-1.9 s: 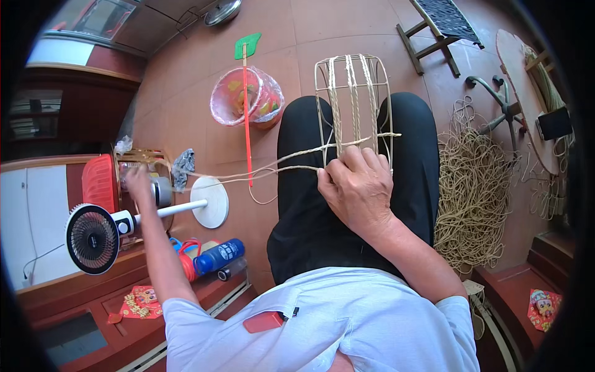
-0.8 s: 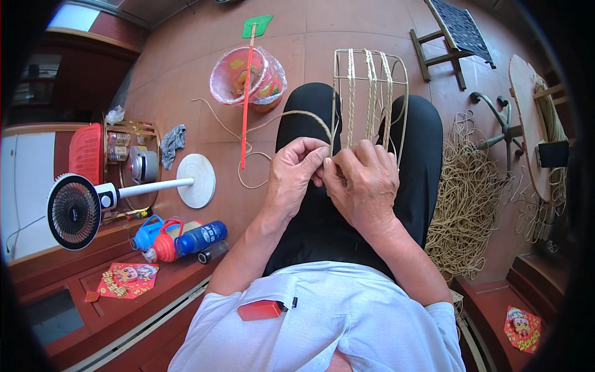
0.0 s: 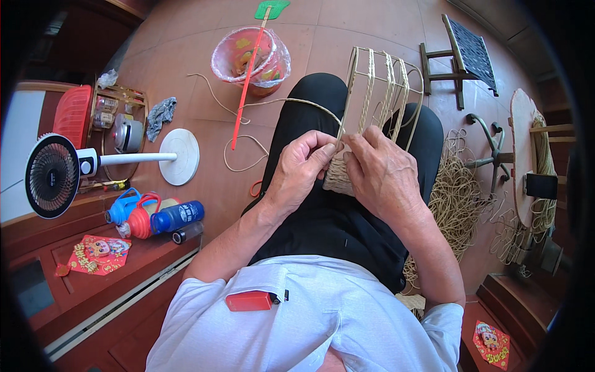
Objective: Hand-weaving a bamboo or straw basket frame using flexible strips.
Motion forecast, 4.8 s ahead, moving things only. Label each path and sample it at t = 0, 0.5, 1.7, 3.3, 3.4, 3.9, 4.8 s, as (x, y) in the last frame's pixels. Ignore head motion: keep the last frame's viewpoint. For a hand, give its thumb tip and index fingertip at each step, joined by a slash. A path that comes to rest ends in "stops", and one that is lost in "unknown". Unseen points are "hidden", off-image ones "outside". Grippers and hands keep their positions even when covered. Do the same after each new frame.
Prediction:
tan twisted weaving cord: (297, 100) (285, 106) (412, 182) (382, 101) (382, 101) (444, 150) (411, 48)
left hand: (334, 144)/(340, 148) (340, 145)/(341, 143) (331, 143)/(331, 145) (338, 155)/(338, 150) (340, 157)/(343, 152) (362, 152)/(359, 149) (357, 165)/(359, 156)
right hand: (354, 156)/(351, 144) (357, 153)/(358, 150) (498, 248)/(502, 245) (399, 172)/(390, 159) (401, 172)/(392, 159) (484, 148)/(490, 124) (376, 146)/(386, 94)

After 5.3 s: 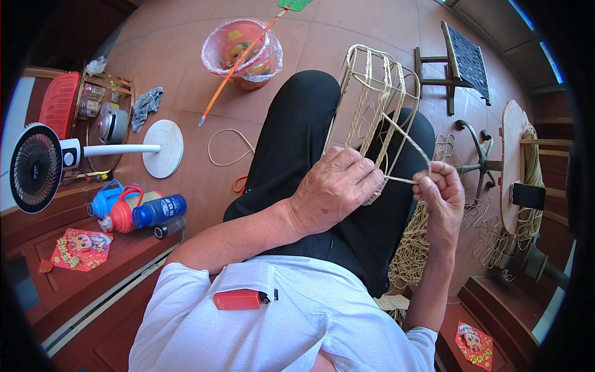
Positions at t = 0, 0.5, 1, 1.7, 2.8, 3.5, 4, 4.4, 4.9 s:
tan twisted weaving cord: (414, 144) (398, 107) (396, 114) (449, 215) (405, 123) (423, 190) (408, 153) (406, 168) (411, 158)
left hand: (364, 186)/(378, 172) (369, 180)/(380, 170) (364, 176)/(379, 170) (380, 174)/(381, 171) (375, 177)/(377, 167) (372, 163)/(367, 161) (361, 154)/(357, 151) (372, 153)/(378, 148) (374, 160)/(391, 136)
right hand: (423, 175)/(427, 161) (400, 132)/(407, 123) (403, 162)/(408, 137) (509, 247)/(508, 249) (398, 167)/(397, 141) (481, 232)/(485, 229) (369, 180)/(378, 158) (370, 183)/(376, 164) (373, 179)/(377, 168)

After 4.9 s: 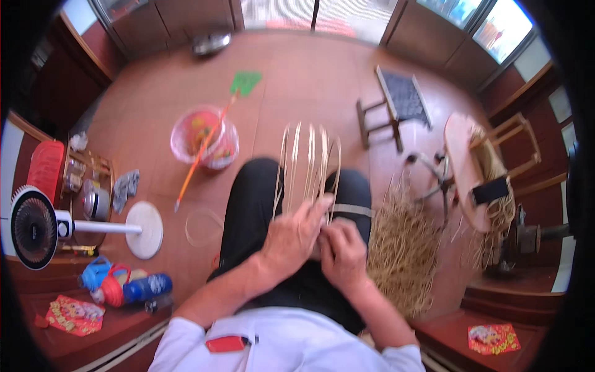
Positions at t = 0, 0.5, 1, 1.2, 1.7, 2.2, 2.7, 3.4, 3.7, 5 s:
tan twisted weaving cord: (351, 209) (321, 211) (325, 216) (323, 213) (235, 205) (211, 213) (247, 193) (252, 187) (255, 188) (306, 142)
left hand: (320, 220)/(329, 197) (280, 203)/(277, 199) (296, 206)/(296, 199) (282, 214)/(285, 204) (178, 187)/(182, 184) (136, 196)/(136, 195) (268, 214)/(274, 214) (275, 217)/(281, 218) (276, 218)/(278, 220) (300, 220)/(298, 216)
right hand: (323, 235)/(324, 226) (306, 244)/(300, 220) (294, 244)/(296, 223) (295, 245)/(297, 223) (274, 226)/(283, 227) (271, 222)/(282, 228) (276, 223)/(286, 229) (295, 227)/(290, 217) (305, 230)/(295, 218) (319, 205)/(313, 171)

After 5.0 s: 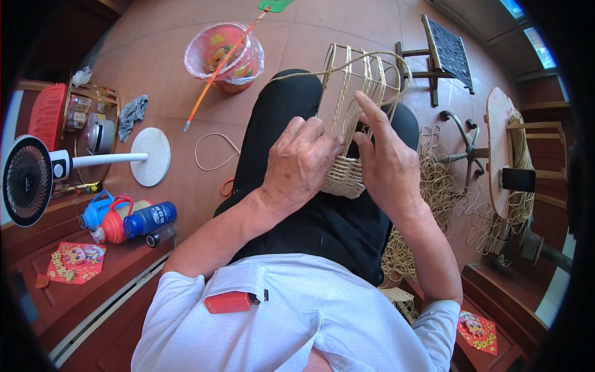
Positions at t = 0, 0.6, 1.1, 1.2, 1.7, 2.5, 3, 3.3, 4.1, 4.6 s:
tan twisted weaving cord: (358, 59) (355, 62) (369, 109) (366, 114) (380, 138) (414, 137) (396, 128) (398, 122) (374, 130) (377, 134)
left hand: (335, 148)/(334, 143) (330, 153)/(336, 145) (343, 169)/(363, 151) (345, 169)/(364, 152) (360, 168)/(371, 156) (360, 154)/(357, 151) (365, 137)/(366, 126) (366, 138)/(378, 106) (327, 122)/(327, 115) (331, 127)/(334, 118)
right hand: (361, 135)/(363, 92) (361, 151)/(372, 111) (380, 137)/(391, 119) (377, 134)/(390, 111) (415, 157)/(410, 139) (460, 185)/(467, 176) (363, 171)/(366, 153) (363, 169)/(366, 155) (335, 170)/(337, 145) (328, 170)/(333, 148)

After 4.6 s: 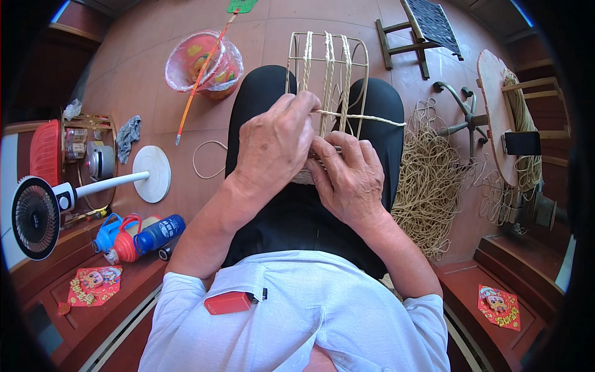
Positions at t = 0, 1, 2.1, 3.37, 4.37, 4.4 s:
tan twisted weaving cord: (358, 116) (194, 142) (252, 82) (301, 59) (332, 80) (332, 80)
left hand: (308, 118)/(310, 108) (125, 126)/(127, 125) (284, 133)/(292, 135) (311, 143)/(312, 135) (333, 153)/(347, 136) (334, 152)/(346, 136)
right hand: (313, 162)/(315, 139) (282, 138)/(295, 144) (307, 141)/(305, 134) (327, 122)/(323, 68) (362, 114)/(371, 85) (361, 114)/(372, 86)

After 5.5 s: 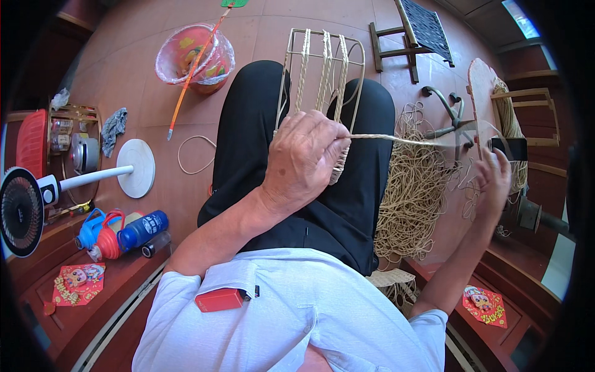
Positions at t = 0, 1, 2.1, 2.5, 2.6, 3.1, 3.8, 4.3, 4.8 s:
tan twisted weaving cord: (409, 141) (369, 113) (347, 119) (328, 117) (311, 116) (221, 112) (268, 77) (318, 91) (335, 26)
left hand: (343, 142)/(340, 138) (346, 120)/(355, 81) (302, 113)/(306, 100) (265, 124)/(267, 100) (248, 121)/(250, 98) (153, 123)/(147, 121) (277, 124)/(286, 127) (293, 132)/(296, 124) (310, 126)/(306, 121)
right hand: (490, 154)/(489, 146) (342, 151)/(343, 135) (305, 153)/(308, 132) (302, 149)/(303, 133) (296, 144)/(297, 130) (276, 129)/(288, 136) (297, 135)/(299, 126) (346, 138)/(349, 139) (335, 109)/(331, 77)

